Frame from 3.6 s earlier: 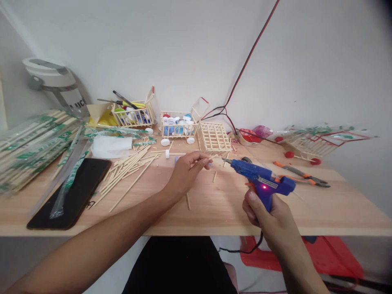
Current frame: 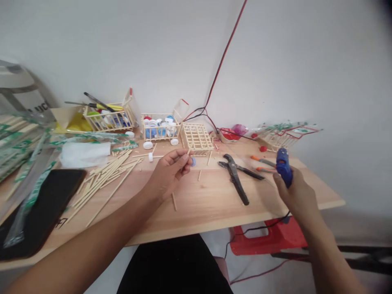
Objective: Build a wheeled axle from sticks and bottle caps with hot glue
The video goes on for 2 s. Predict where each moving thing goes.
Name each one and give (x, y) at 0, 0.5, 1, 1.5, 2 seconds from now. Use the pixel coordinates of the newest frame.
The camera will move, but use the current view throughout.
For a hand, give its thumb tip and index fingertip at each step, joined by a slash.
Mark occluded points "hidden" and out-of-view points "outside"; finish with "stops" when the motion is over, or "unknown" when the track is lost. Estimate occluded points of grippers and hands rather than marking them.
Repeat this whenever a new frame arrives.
blue hot glue gun: (284, 166) (285, 170) (279, 170) stops
left hand: (192, 157)/(192, 154) (196, 162)/(195, 159) stops
right hand: (276, 173)/(282, 167) (279, 176)/(281, 172) (280, 177)/(293, 173) (211, 174)/(218, 181) (205, 173)/(207, 177)

